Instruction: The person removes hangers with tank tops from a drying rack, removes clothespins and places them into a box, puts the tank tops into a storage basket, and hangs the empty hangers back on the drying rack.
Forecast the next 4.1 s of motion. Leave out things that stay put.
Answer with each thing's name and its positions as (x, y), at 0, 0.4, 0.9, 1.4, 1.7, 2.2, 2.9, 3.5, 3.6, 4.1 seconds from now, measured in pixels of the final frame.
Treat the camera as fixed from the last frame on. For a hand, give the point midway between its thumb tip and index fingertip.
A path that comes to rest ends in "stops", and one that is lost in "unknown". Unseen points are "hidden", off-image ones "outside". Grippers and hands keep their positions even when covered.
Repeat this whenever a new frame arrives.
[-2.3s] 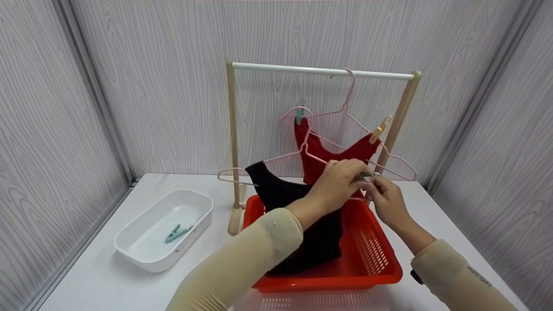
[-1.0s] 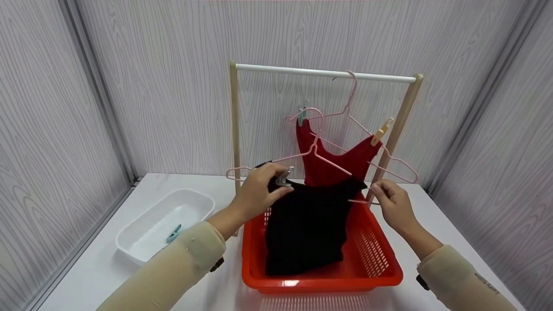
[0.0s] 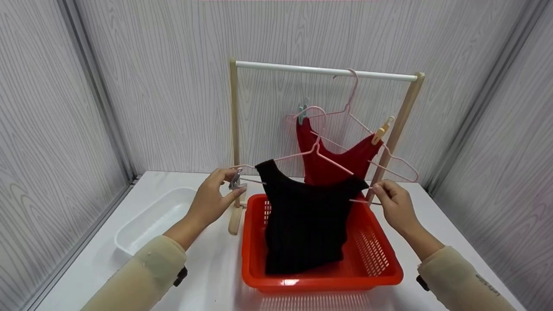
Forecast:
gray clothespin: (235, 179) (214, 183) (191, 190) (184, 206) (176, 215) (177, 224) (179, 221) hidden hidden hidden
left hand: (239, 178) (219, 183) (195, 189) (186, 203) (175, 216) (172, 226) (180, 215) (197, 186) (200, 181) (214, 157)

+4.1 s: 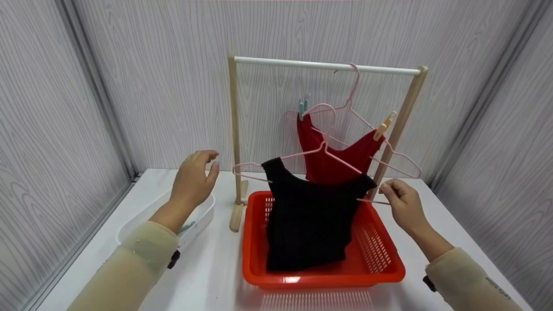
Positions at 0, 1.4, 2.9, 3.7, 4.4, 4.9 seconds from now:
black tank top: (311, 218) (310, 219) (306, 216) stops
left hand: (215, 155) (264, 163) (244, 161) (231, 167) (233, 174) (239, 182)

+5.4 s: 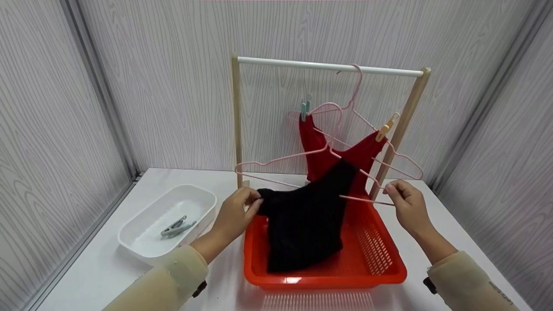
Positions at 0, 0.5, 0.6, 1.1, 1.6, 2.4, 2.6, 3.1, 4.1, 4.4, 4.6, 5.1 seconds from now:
left hand: (257, 196) (270, 212) (272, 215) (276, 221) (274, 212) (260, 174) (257, 165) (260, 163) (259, 169) stops
right hand: (382, 186) (382, 186) (382, 186) (381, 186) (381, 186) (382, 186) (382, 187) (381, 187) (377, 186) (376, 183) (376, 180) (369, 170)

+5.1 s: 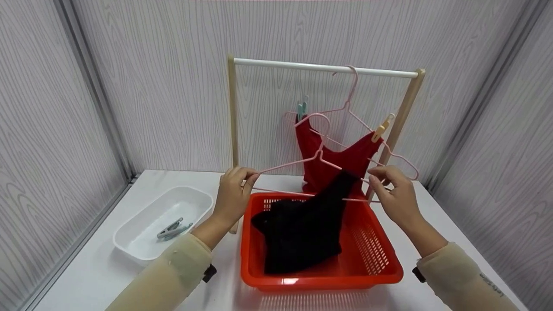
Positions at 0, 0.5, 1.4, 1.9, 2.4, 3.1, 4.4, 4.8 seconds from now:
pink wire hanger: (317, 167) (318, 169) (316, 169) (311, 169) (310, 168) (306, 167) (299, 168) (294, 160)
left hand: (256, 171) (257, 173) (255, 174) (252, 174) (250, 174) (245, 172) (238, 175) (236, 172)
right hand: (365, 171) (344, 172) (352, 173) (360, 171) (372, 172) (376, 177) (375, 187) (369, 190)

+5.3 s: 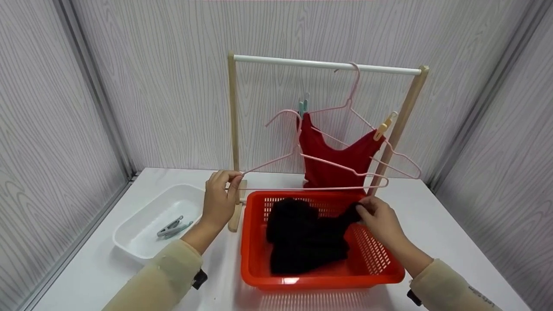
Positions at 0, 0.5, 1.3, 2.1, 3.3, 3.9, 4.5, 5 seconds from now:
pink wire hanger: (297, 162) (299, 164) (298, 163) (300, 167) (306, 169) (311, 165) stops
left hand: (239, 172) (240, 173) (240, 174) (241, 176) (249, 177) (238, 170) (240, 186) (248, 200)
right hand: (353, 202) (342, 217) (355, 200) (373, 178) (369, 180) (374, 179) stops

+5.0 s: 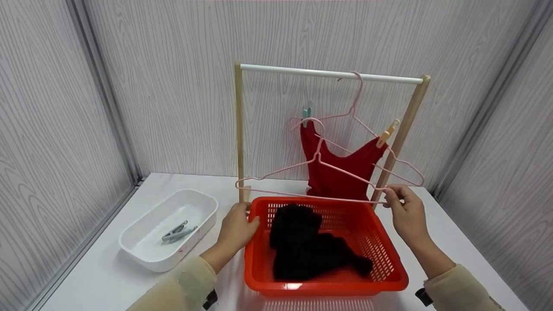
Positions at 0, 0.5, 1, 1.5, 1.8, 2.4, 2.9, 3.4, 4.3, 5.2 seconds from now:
pink wire hanger: (315, 169) (317, 160) (320, 144) (319, 128) (313, 122) (305, 113) (297, 119) (287, 122) (278, 123) (279, 123)
right hand: (380, 185) (383, 178) (386, 165) (382, 155) (375, 150) (361, 144) (351, 149) (333, 156) (300, 167) (297, 173)

